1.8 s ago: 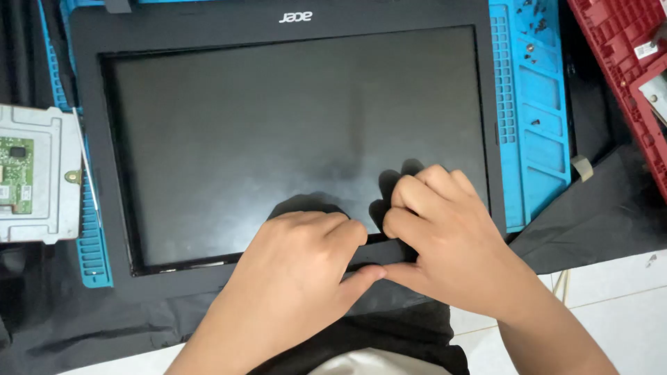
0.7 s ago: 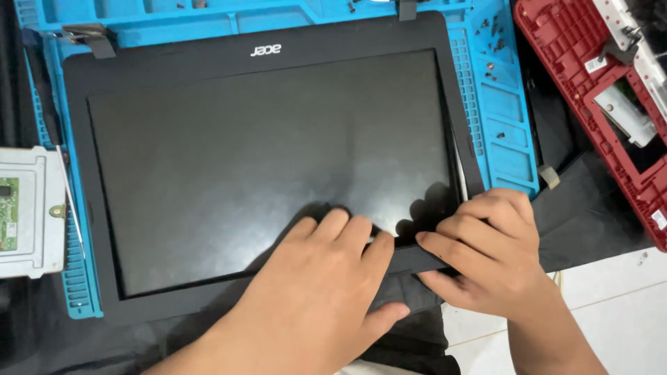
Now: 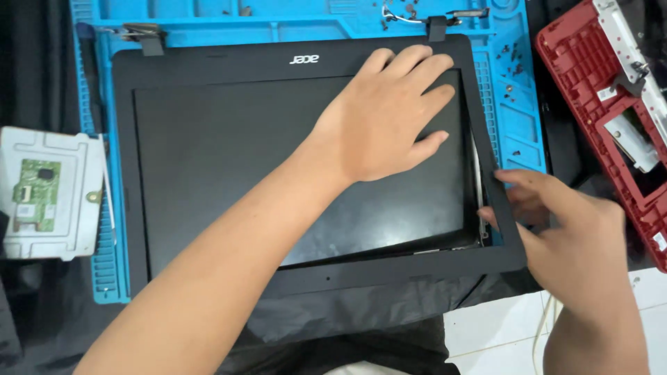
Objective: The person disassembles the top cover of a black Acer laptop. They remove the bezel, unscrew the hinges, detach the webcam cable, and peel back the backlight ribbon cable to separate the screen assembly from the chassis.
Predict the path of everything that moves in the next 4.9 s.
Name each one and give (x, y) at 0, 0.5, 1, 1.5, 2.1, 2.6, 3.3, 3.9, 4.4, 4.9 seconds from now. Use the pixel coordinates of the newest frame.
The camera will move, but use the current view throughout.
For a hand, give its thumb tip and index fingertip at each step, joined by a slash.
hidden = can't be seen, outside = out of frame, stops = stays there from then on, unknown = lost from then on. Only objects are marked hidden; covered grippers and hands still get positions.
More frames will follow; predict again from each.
black Acer screen bezel: (307, 172) (313, 162) (323, 159) (316, 161) (315, 162) (313, 159) (312, 159) (311, 161) (312, 167) (337, 162)
left hand: (438, 139)/(439, 90) (440, 127)/(435, 89) (426, 88)/(412, 55) (421, 74)/(405, 28) (415, 71)/(401, 35) (418, 70)/(403, 36) (416, 78)/(395, 28) (242, 83)/(230, 34) (233, 83)/(213, 45) (117, 95)/(56, 61)
right hand: (488, 217)/(503, 177) (476, 116)/(489, 89) (468, 53)/(490, 48) (466, 52)/(487, 42) (467, 50)/(487, 40) (462, 61)/(485, 41) (447, 78)/(482, 41) (431, 79)/(463, 43) (442, 78)/(469, 48) (474, 87)/(490, 57)

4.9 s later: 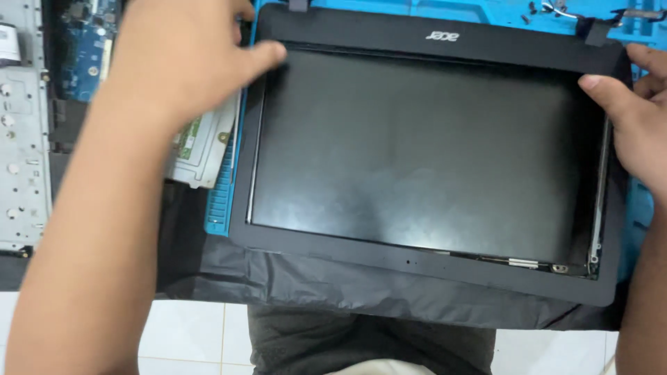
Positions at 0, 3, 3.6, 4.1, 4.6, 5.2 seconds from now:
black Acer screen bezel: (427, 154) outside outside stops
laptop chassis with metal keyboard plate: (47, 115) (47, 115) outside outside outside outside
left hand: (276, 53)/(240, 20) outside outside outside outside (410, 206)/(398, 167)

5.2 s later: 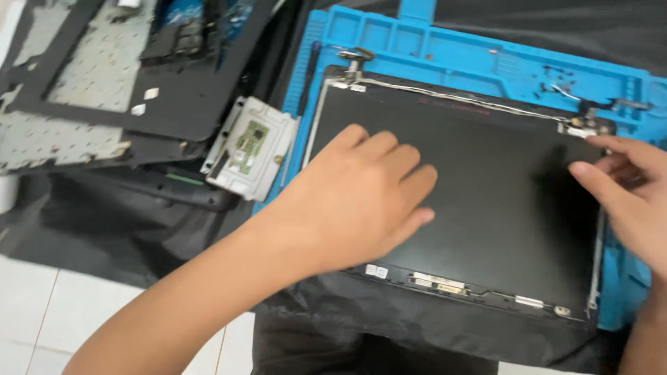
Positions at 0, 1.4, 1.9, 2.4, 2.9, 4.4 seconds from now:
screwdriver with black and blue handle: (300, 112) (306, 30) (325, 103) (340, 120) (360, 112) (399, 93)
silver touchpad with green circuit board: (251, 148) (251, 148) (251, 148) (251, 148) (297, 147) (301, 153)
left hand: (422, 220)/(413, 188) (314, 50)/(300, 39) (341, 17)/(325, 33) (360, 63)/(350, 37) (334, 114)/(342, 101) (313, 107)/(304, 81)
right hand: (576, 168)/(588, 148) (575, 161)/(609, 152) (555, 146)/(577, 119) (323, 127)/(320, 111) (351, 123)/(350, 112) (383, 106)/(379, 85)

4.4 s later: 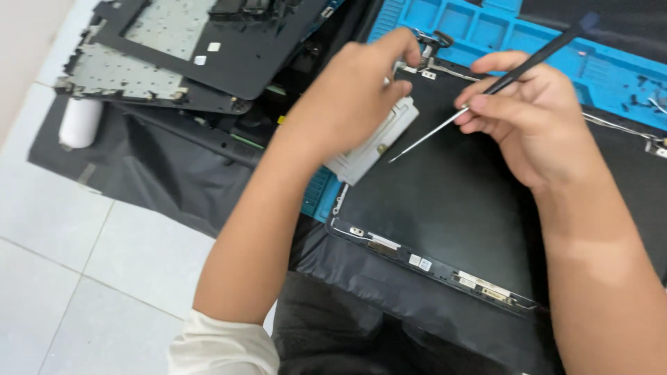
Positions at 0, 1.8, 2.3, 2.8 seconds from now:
screwdriver with black and blue handle: (492, 90) (661, 30) outside outside
silver touchpad with green circuit board: (373, 135) (265, 135) (254, 157) (254, 157)
left hand: (408, 89)/(409, 61) (320, 192)/(263, 155) (577, 225)/(606, 188) (633, 199)/(657, 135)
right hand: (477, 99)/(478, 78) (620, 41)/(662, 29) outside outside

